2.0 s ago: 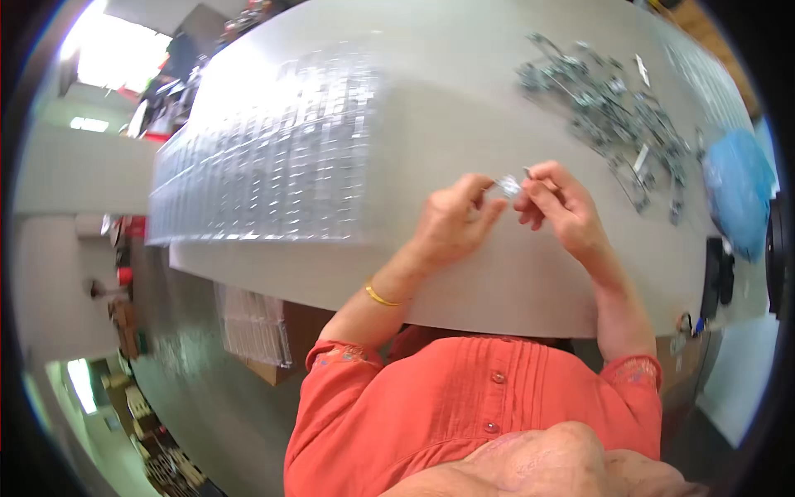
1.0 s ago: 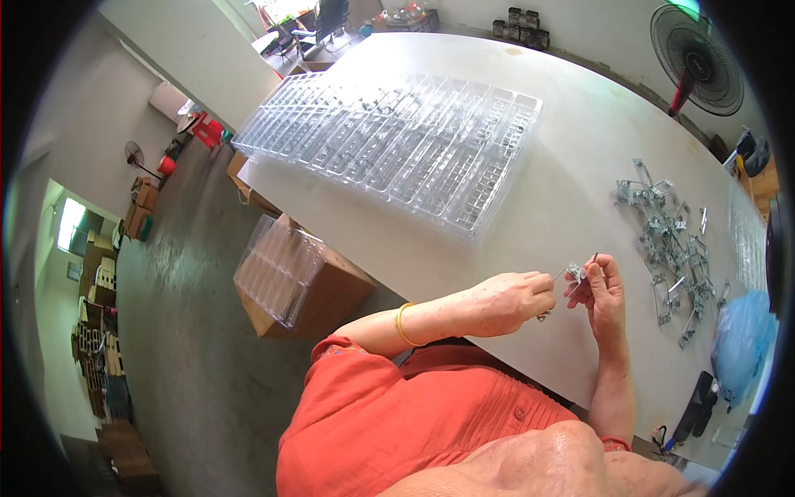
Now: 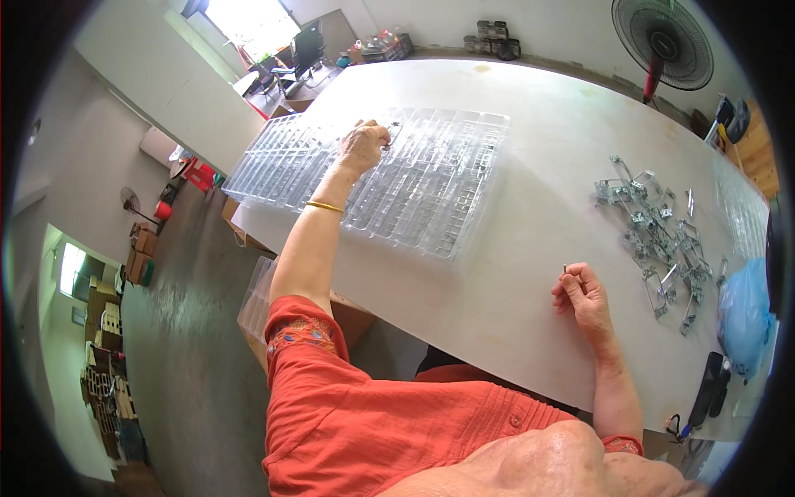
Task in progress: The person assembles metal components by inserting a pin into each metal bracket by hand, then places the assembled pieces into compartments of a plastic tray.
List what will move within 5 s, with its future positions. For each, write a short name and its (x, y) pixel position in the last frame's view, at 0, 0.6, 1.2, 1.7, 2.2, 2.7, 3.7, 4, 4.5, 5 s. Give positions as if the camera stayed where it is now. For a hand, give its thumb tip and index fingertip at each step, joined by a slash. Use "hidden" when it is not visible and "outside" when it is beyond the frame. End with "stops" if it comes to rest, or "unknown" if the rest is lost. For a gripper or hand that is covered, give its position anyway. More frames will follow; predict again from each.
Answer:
thin metal pin: (564, 270) (555, 273) (519, 312) (513, 312) (518, 314) (622, 240) (593, 258) (599, 255) (591, 259) (589, 262)
metal bracket: hidden hidden hidden hidden (616, 207) (578, 211) (575, 270) (571, 261) (565, 264) (566, 275)
metal bracket: hidden hidden hidden hidden (614, 238) (591, 237) (584, 226) stops
left hand: (385, 141)/(387, 141) (395, 128)/(398, 125) (613, 184)/(612, 172) (599, 186)/(597, 185) (604, 212)/(602, 207) (570, 210)/(563, 212) (572, 256)/(570, 279) (567, 253)/(566, 268) (571, 267)/(564, 262) (570, 286)/(571, 266)
right hand: (566, 273)/(563, 277) (560, 277)/(556, 277) (529, 317)/(525, 321) (522, 322)/(519, 325) (527, 325)/(523, 326) (618, 248)/(615, 250) (592, 271)/(594, 266) (600, 266)/(601, 265) (595, 270)/(598, 269) (594, 271)/(588, 268)

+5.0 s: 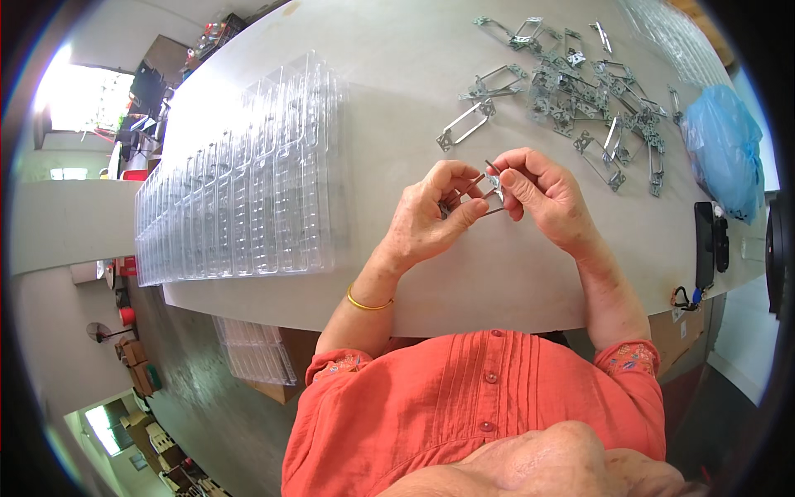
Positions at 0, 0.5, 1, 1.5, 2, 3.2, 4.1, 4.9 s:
thin metal pin: (492, 166) (526, 137) (492, 161) (491, 170) (494, 176) (490, 175) (477, 177) (506, 155)
metal bracket: (471, 194) (471, 191) (461, 188) (473, 197) (477, 208) (460, 192) (460, 180) (465, 174)
left hand: (482, 203)/(475, 177) (474, 198)/(484, 176) (454, 180)/(474, 164) (477, 207)/(484, 183) (482, 220)/(484, 194) (455, 183)/(474, 173) (459, 208)/(460, 147) (449, 170)/(463, 191)
right hand: (503, 176)/(495, 173) (530, 154)/(524, 151) (504, 173)/(500, 172) (511, 164)/(492, 178) (508, 177)/(497, 185) (507, 184)/(502, 189) (491, 185)/(483, 193) (517, 169)/(522, 165)

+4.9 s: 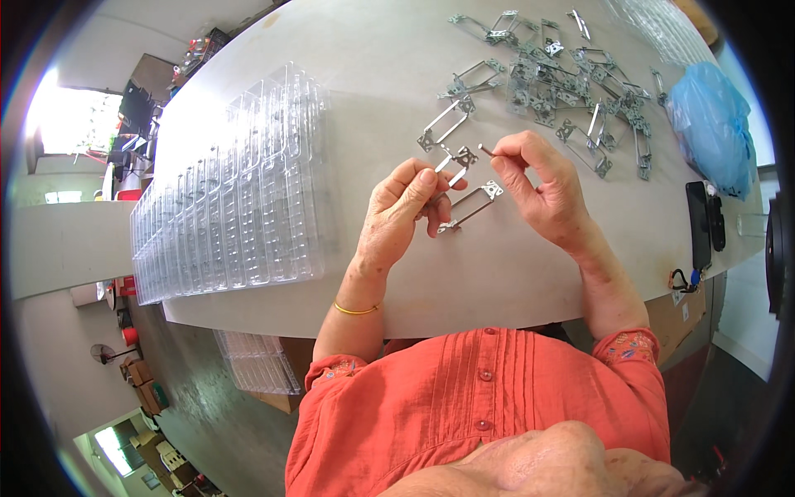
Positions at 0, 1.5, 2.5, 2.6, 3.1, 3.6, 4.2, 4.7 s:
thin metal pin: (486, 150) (479, 157) (500, 141) (513, 127) (474, 164) (478, 165) (483, 151) (487, 145)
metal bracket: (447, 173) (444, 168) (476, 198) (470, 194) (455, 179) (458, 183) (446, 172) (435, 162)
left hand: (430, 170)/(446, 189) (423, 168)/(444, 177) (465, 209)/(473, 219) (458, 200)/(469, 210) (449, 186)/(459, 195) (446, 182)/(456, 196) (449, 195)/(443, 144) (435, 175)/(433, 140)
right hand: (498, 163)/(502, 158) (490, 165)/(488, 171) (498, 154)/(498, 170) (514, 138)/(510, 152) (486, 167)/(487, 184) (493, 165)/(491, 171) (495, 160)/(484, 170) (497, 149)/(489, 161)

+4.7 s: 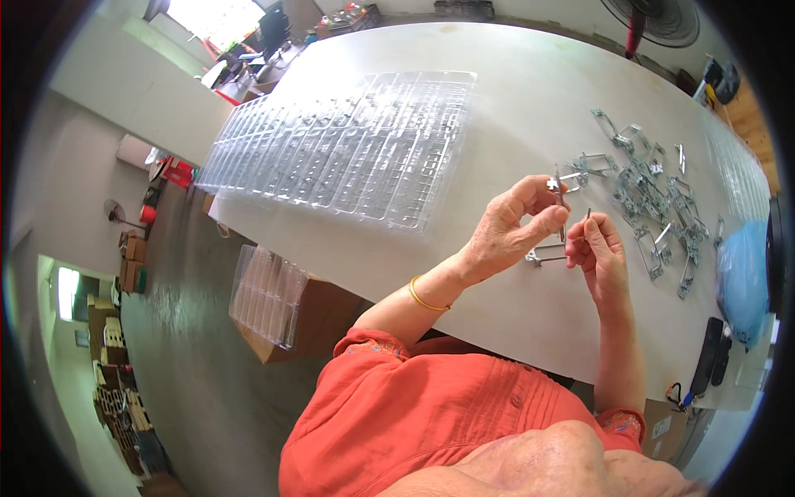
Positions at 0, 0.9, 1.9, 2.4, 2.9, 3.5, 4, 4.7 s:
thin metal pin: (588, 214) (579, 217) (576, 218) (578, 218) (577, 218) (576, 220) (613, 200) (582, 211)
metal bracket: (559, 203) (306, 150) (323, 176) (338, 179) (331, 154) (347, 161) hidden hidden
metal bracket: (550, 253) (550, 253) (550, 253) (550, 253) (550, 253) (550, 253) (550, 253) (559, 220)
left hand: (558, 209)/(562, 188) (297, 158)/(313, 164) (326, 169)/(328, 167) (334, 186)/(343, 174) (319, 157)/(324, 146) (325, 162)/(328, 159) (464, 227)/(470, 214) (546, 238)/(548, 231)
right hand: (593, 220)/(583, 227) (582, 220)/(574, 227) (580, 221)/(574, 228) (581, 221)/(574, 228) (580, 222)/(574, 229) (580, 223)/(572, 230) (613, 208)/(605, 210) (586, 217)/(579, 222)

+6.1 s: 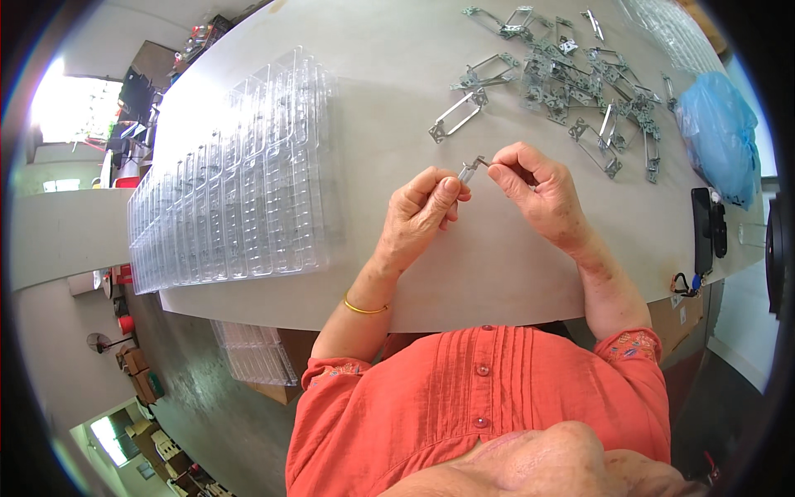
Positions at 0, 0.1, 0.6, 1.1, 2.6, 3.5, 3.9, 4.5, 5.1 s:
thin metal pin: (484, 163) (484, 162) (480, 166) (504, 146) (491, 170) (477, 170) (485, 160) (477, 169) (484, 172)
metal bracket: (461, 180) (460, 179) (469, 188) (489, 204) (480, 197) (453, 176) (460, 177) (471, 184) (469, 192)
left hand: (453, 177)/(464, 194) (454, 180)/(463, 193) (466, 195)/(464, 199) (477, 212)/(477, 210) (467, 205)/(468, 209) (441, 174)/(451, 195) (451, 182)/(457, 196) (463, 191)/(462, 198) (456, 191)/(459, 187)
right hand: (494, 170)/(499, 172) (494, 171)/(497, 168) (494, 168)/(486, 162) (507, 156)/(503, 155) (498, 163)/(494, 177) (492, 170)/(486, 177) (494, 170)/(496, 180) (486, 175)/(488, 187) (494, 174)/(492, 176)

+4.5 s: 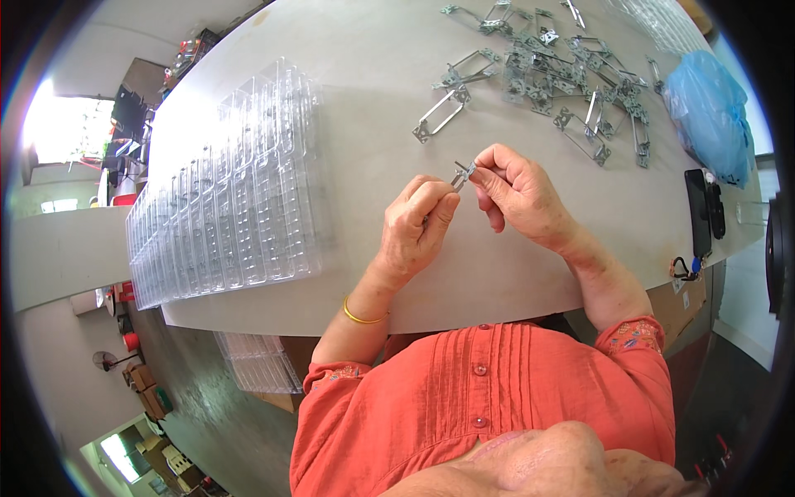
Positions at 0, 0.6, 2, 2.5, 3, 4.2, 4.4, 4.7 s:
thin metal pin: (462, 166) (469, 168) (461, 180) (481, 154) (460, 173) (506, 120) (459, 174) (461, 178)
metal bracket: (458, 181) (456, 189) (450, 184) (477, 208) (437, 179) (470, 209) (434, 179) (446, 176)
left hand: (450, 189)/(450, 196) (443, 189)/(446, 185) (452, 193)/(444, 178) (477, 216)/(472, 196) (428, 177)/(454, 186) (473, 222)/(481, 216) (425, 175)/(453, 186) (439, 178)/(455, 186)
right hand: (472, 171)/(475, 183) (479, 169)/(478, 172) (473, 182)/(476, 182) (489, 163)/(487, 165) (473, 179)/(478, 188) (504, 137)/(505, 149) (478, 179)/(478, 185) (473, 186)/(475, 193)

